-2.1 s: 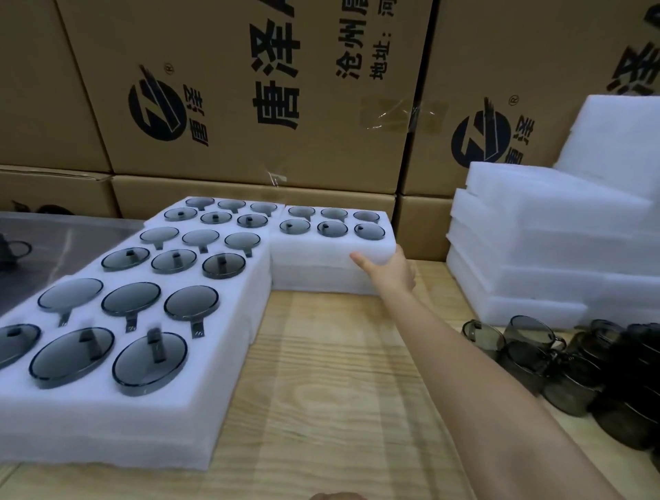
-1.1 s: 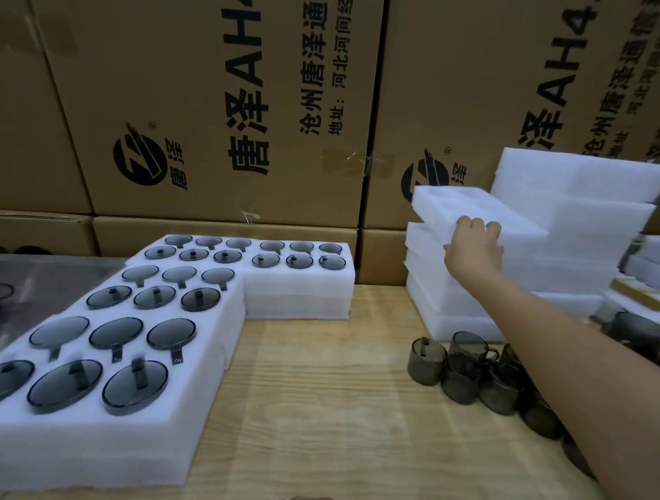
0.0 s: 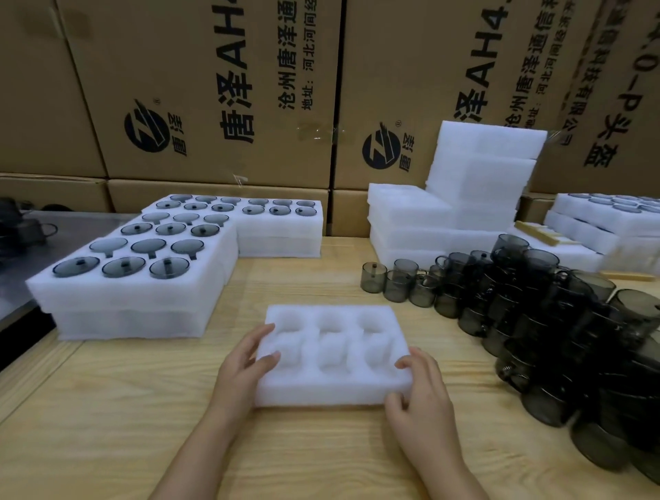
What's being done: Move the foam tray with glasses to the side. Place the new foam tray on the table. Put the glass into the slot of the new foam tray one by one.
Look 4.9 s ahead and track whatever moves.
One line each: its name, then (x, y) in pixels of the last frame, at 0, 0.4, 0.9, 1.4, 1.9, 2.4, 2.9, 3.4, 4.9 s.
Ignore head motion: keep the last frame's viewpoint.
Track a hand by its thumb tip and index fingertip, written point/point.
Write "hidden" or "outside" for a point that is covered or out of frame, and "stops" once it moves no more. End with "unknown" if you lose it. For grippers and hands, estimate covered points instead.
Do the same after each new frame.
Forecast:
smoky gray glass cup: (373, 277) (373, 277) (371, 278) (371, 296) (419, 325) (402, 301) (379, 319) stops
left hand: (287, 361)/(281, 329) (271, 358)/(273, 319) (262, 362)/(266, 324) (263, 359)/(268, 322) (265, 360)/(269, 324) (267, 358)/(270, 323) (267, 359)/(270, 322) (266, 359)/(270, 322) (225, 321)/(240, 322)
right hand: (396, 395)/(393, 368) (416, 366)/(403, 351) (375, 280)/(370, 268) (360, 290)/(387, 299) (411, 316)/(410, 298) (395, 299)/(408, 272) (372, 321)/(373, 293) (366, 335)/(368, 309) (389, 291)/(389, 285)

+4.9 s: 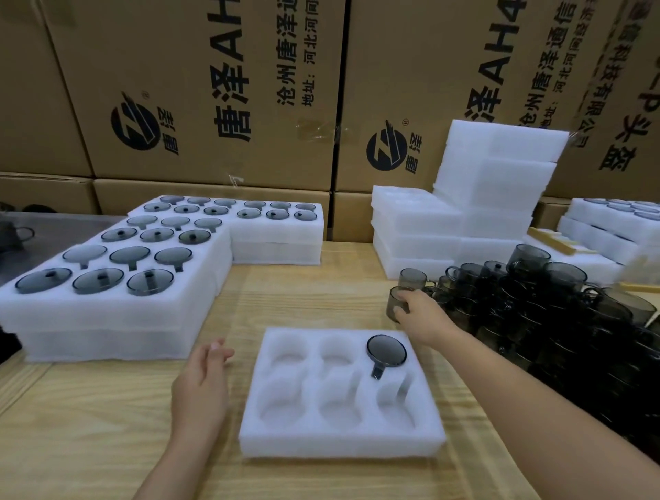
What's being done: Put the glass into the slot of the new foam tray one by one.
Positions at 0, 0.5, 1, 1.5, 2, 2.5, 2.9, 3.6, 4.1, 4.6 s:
smoky gray glass cup: (400, 305) (428, 340) (446, 350) (383, 312) (338, 349) (332, 352) stops
smoky gray glass cup: (412, 280) (412, 280) (412, 280) (412, 280) (412, 280) (412, 280) (412, 280) (407, 279) (388, 307) (394, 313)
left hand: (213, 343)/(230, 344) (213, 345)/(228, 343) (239, 345)/(242, 335) (279, 377)/(276, 333) stops
right hand: (397, 307)/(396, 300) (416, 336)/(446, 343) (430, 335)/(444, 313) (386, 302)/(375, 279) (333, 344)/(314, 328) (320, 348)/(317, 323) (313, 344)/(321, 320) (396, 289)/(400, 285) (376, 294)/(396, 287) (382, 316)/(388, 301)

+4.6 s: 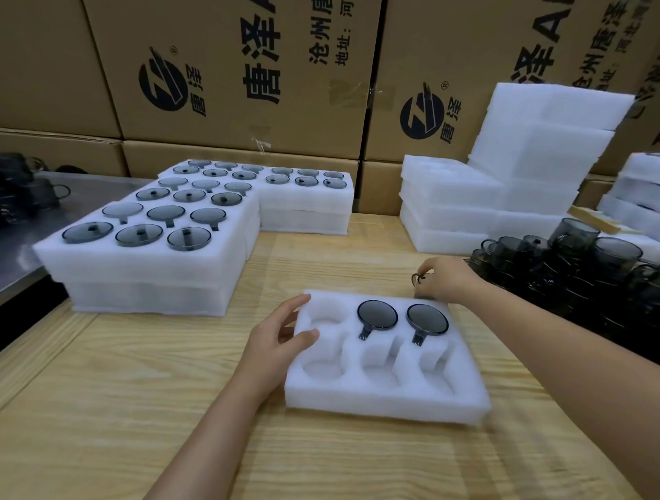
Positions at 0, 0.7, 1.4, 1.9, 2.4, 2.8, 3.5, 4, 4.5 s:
smoky gray glass cup: (427, 283) (331, 303) (317, 318) (320, 312) (325, 310) stops
smoky gray glass cup: (465, 277) (465, 277) (465, 277) (465, 277) (460, 274) (458, 290) (478, 341) (497, 330) (447, 341)
left hand: (316, 336)/(314, 297) (298, 303)/(310, 290) (309, 324)/(308, 291) (311, 321)/(298, 286) (302, 314)/(297, 292) (304, 325)/(299, 294) (300, 338)/(306, 296) (305, 359)/(306, 301) (306, 355)/(315, 305)
right hand: (415, 286)/(420, 272) (347, 302)/(310, 299) (303, 289)/(301, 297) (310, 279)/(305, 266) (453, 280)/(453, 274) (467, 286)/(455, 279) (468, 349)/(468, 345) (476, 319)/(501, 299) (419, 330)/(444, 310)

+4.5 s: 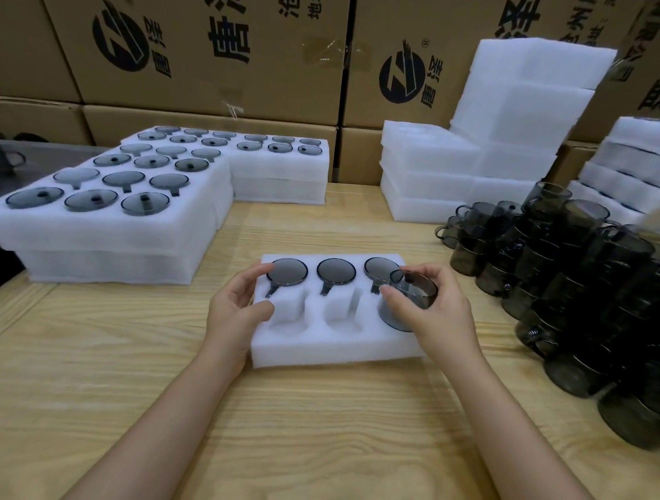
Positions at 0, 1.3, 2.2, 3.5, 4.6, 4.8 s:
white six-slot foam tray: (342, 310) (337, 309) (337, 301) (337, 301) (333, 296) (340, 295)
smoky gray glass cup: (540, 330) (540, 330) hidden (457, 313) (346, 288) (344, 289)
left hand: (267, 318)/(278, 269) (457, 292)/(425, 262) (406, 374)/(410, 329) (362, 321)/(358, 285) (275, 278)/(270, 251) (272, 275)/(269, 253)
right hand: (379, 291)/(405, 271) (408, 288)/(393, 277) (501, 311)/(529, 308) (434, 320)/(473, 282) (314, 299)/(349, 261) (311, 303)/(349, 268)

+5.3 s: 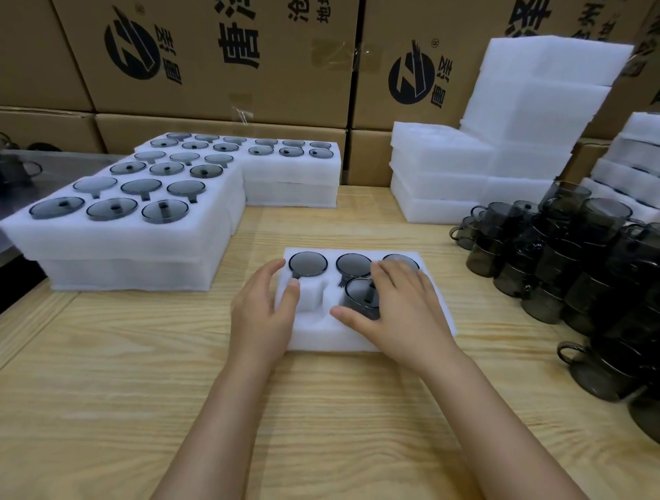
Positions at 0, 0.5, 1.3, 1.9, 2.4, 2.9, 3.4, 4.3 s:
smoky gray glass cup: (364, 297) (332, 260) (287, 206) stops
smoky gray glass cup: (603, 370) (603, 370) (598, 361) (479, 323) (489, 283) (306, 284) (311, 294) (252, 206)
left hand: (294, 281)/(286, 259) (384, 315)/(362, 275) (368, 309)/(353, 290) (296, 278)/(302, 260) (289, 293)/(291, 256) (274, 268)/(295, 259) (299, 280)/(303, 259) (290, 266)/(294, 254)
right hand: (335, 307)/(366, 262) (356, 337)/(353, 282) (538, 350)/(575, 343) (471, 332)/(484, 288) (454, 290)/(503, 249) (266, 287)/(311, 267) (282, 296)/(320, 269) (329, 258)/(354, 230)

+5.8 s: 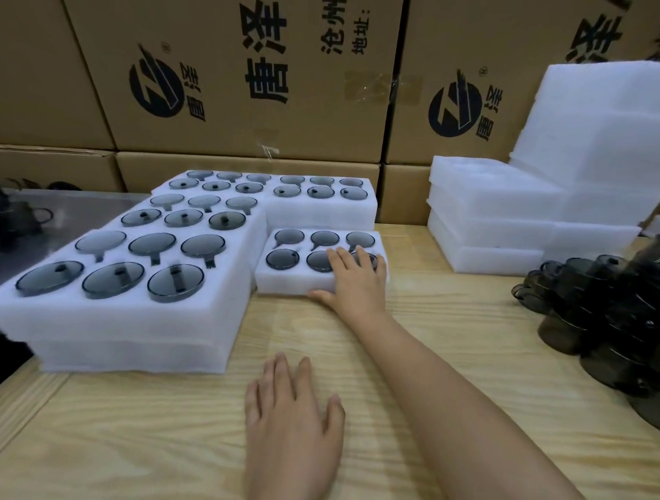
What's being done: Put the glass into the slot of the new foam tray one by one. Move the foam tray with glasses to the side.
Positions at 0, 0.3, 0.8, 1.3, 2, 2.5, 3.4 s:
white six-slot foam tray: (493, 187) (493, 187) (493, 187) (493, 184) (428, 300) (452, 418) (469, 421)
left hand: (333, 391)/(303, 338) (334, 401)/(307, 346) (339, 382)/(309, 341) (339, 400)/(315, 373) (321, 376)/(303, 347) (381, 440)/(381, 412) (367, 419)/(387, 416)
right hand: (308, 288)/(329, 244) (307, 294)/(325, 247) (309, 274)/(331, 229) (475, 205)/(495, 183) (522, 388)/(523, 352) outside/(548, 474) outside

